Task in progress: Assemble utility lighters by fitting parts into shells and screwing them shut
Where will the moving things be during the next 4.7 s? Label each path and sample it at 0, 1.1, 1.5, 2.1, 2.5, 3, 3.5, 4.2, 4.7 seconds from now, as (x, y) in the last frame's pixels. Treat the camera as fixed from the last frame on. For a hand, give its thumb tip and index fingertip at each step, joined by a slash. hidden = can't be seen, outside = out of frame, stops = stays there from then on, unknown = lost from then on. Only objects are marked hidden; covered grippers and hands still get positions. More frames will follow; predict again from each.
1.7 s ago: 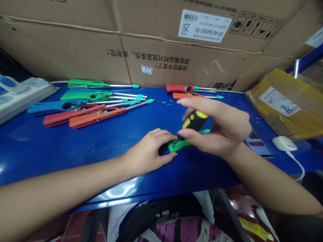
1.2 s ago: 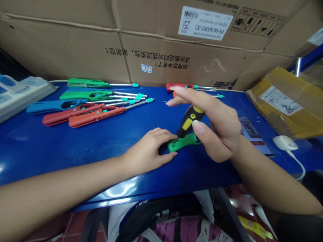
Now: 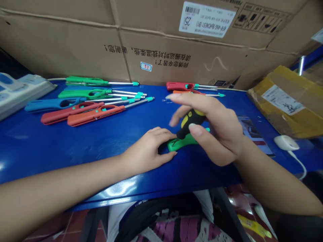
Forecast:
black and yellow screwdriver: (190, 123) (190, 126) (189, 126) (193, 128) (190, 125) (189, 123) (188, 124) (189, 131) (190, 129)
green utility lighter: (188, 140) (188, 140) (187, 140) (181, 143) (182, 143) (186, 140) (188, 139) (182, 143) (187, 140)
right hand: (189, 129)/(171, 108) (194, 131)/(172, 113) (190, 131)/(173, 112) (177, 136)/(177, 119) (176, 136)/(172, 111) (184, 129)/(178, 116) (190, 130)/(168, 106) (182, 141)/(171, 121) (198, 132)/(176, 121)

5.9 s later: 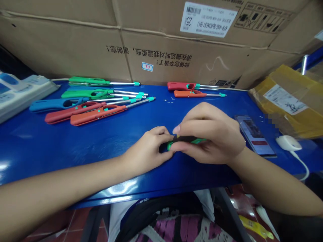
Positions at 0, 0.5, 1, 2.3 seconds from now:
black and yellow screwdriver: (183, 138) (183, 130) (183, 122) (192, 116)
green utility lighter: (194, 141) (193, 139) (191, 137) (182, 145)
right hand: (171, 144)/(170, 133) (177, 145)/(153, 141) (178, 133)/(170, 113) (193, 119)/(191, 114)

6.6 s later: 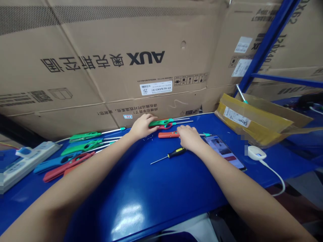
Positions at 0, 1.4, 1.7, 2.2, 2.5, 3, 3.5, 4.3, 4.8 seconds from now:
orange lighter shell cover: (169, 134) (145, 165) (143, 154) stops
orange lighter shell base: hidden (147, 182) (145, 184) (146, 180) (143, 177) (143, 170) (144, 171) (142, 173) (144, 176)
teal plastic trigger: hidden (157, 177) (156, 177) (153, 174) (150, 171) (152, 170) (151, 172) (152, 170) (155, 169)
clear gas reservoir: hidden (138, 187) (139, 188) (141, 187) (140, 183) (140, 176) (141, 178) (136, 175) (140, 169)
metal nozzle tube with wires: (202, 135) (175, 172) hidden hidden hidden (163, 167) (164, 167) (166, 167) (170, 165)
left hand: (158, 126)/(158, 120) (136, 171)/(142, 163) (145, 191)/(142, 180) (143, 190)/(141, 187) (143, 186)/(138, 184) (140, 178)/(141, 177) (140, 181)/(143, 178) (138, 178)/(139, 178) (137, 172)/(141, 166)
right hand: (176, 138)/(177, 131) (154, 158)/(157, 158) (156, 177)/(161, 172) (152, 179)/(159, 175) (151, 174)/(157, 173) (154, 172)/(151, 169) (150, 175)/(154, 178) (153, 171)/(157, 174) (163, 168)/(166, 170)

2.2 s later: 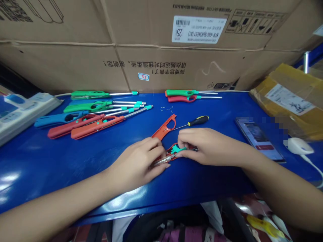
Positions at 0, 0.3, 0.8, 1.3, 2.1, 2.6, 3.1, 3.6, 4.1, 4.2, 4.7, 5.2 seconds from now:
orange lighter shell base: (170, 155) (168, 151) (167, 144) (169, 145) (167, 147) (166, 150) (172, 154) (175, 156) (175, 156) (175, 156) (175, 156) (173, 151)
teal plastic trigger: (176, 149) (176, 146) (175, 145) (174, 147) (177, 145) (178, 144) (176, 135) (178, 136) (181, 133) (178, 137) (179, 132) (179, 132)
clear gas reservoir: (163, 161) (161, 157) (162, 149) (164, 152) (159, 148) (161, 141) (162, 144) (163, 145) (166, 145) (166, 145) (165, 143) (163, 141)
metal nozzle tube with wires: hidden hidden (191, 145) (193, 145) (197, 144) (198, 143) hidden hidden hidden hidden (191, 139) (190, 137)
left hand: (167, 164)/(163, 161) (166, 161)/(160, 157) (163, 152)/(163, 150) (165, 155)/(166, 152) (163, 152)/(162, 151) (158, 145)/(162, 138) (163, 154)/(166, 143) (163, 149)/(170, 141) (168, 161)/(172, 139) (168, 162)/(172, 137) (167, 158)/(173, 141) (164, 159)/(164, 150)
right hand: (179, 156)/(187, 152) (180, 150)/(190, 151) (180, 148)/(177, 145) (177, 151)/(180, 154) (181, 147)/(185, 151) (190, 145)/(193, 148) (186, 137)/(188, 139) (183, 138)/(187, 140) (188, 133)/(191, 137) (186, 136)/(189, 140) (191, 133)/(190, 134) (196, 136)/(197, 137)

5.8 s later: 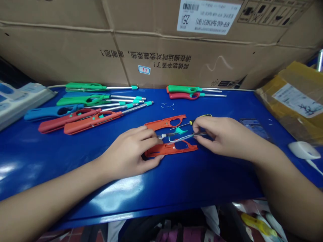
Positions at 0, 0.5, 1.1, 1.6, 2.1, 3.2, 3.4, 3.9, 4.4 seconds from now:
orange lighter shell base: (171, 149) (164, 150) (163, 148) stops
metal nozzle tube with wires: (199, 134) (195, 142) (190, 144) (187, 145) (199, 143) (192, 144) (191, 143) (190, 145) (189, 147)
right hand: (199, 136)/(198, 135) (195, 145)/(196, 146) (193, 144)/(192, 147) (190, 146)/(190, 148) (187, 142)/(187, 144) (184, 144)/(189, 147) (183, 144)/(184, 143) (182, 152)/(182, 152) (184, 150)/(184, 151)

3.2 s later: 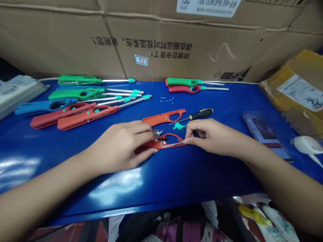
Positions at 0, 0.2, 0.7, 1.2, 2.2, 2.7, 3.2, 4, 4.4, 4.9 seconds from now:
orange lighter shell base: (161, 143) (161, 143) (159, 144) (160, 144) (161, 143) (161, 143) (161, 143) (162, 142) (168, 142) (165, 145)
teal plastic trigger: (179, 126) (179, 126) (179, 126) (179, 126) (179, 126) (179, 126) (179, 126) (179, 126) (178, 126) (176, 133)
left hand: (154, 149)/(156, 143) (155, 148)/(158, 140) (157, 149)/(159, 142) (157, 148)/(161, 141) (156, 153)/(167, 149) (158, 152)/(169, 148) (157, 152)/(169, 148) (158, 151)/(168, 148) (159, 150)/(169, 146) (159, 146)/(163, 142)
right hand: (183, 139)/(188, 143) (182, 140)/(184, 138) (181, 147)/(181, 148) (183, 146)/(183, 147) (180, 144)/(177, 148) (181, 144)/(177, 148) (182, 145)/(178, 148) (185, 153)/(182, 155) (183, 128)/(184, 123) (182, 137)/(185, 138)

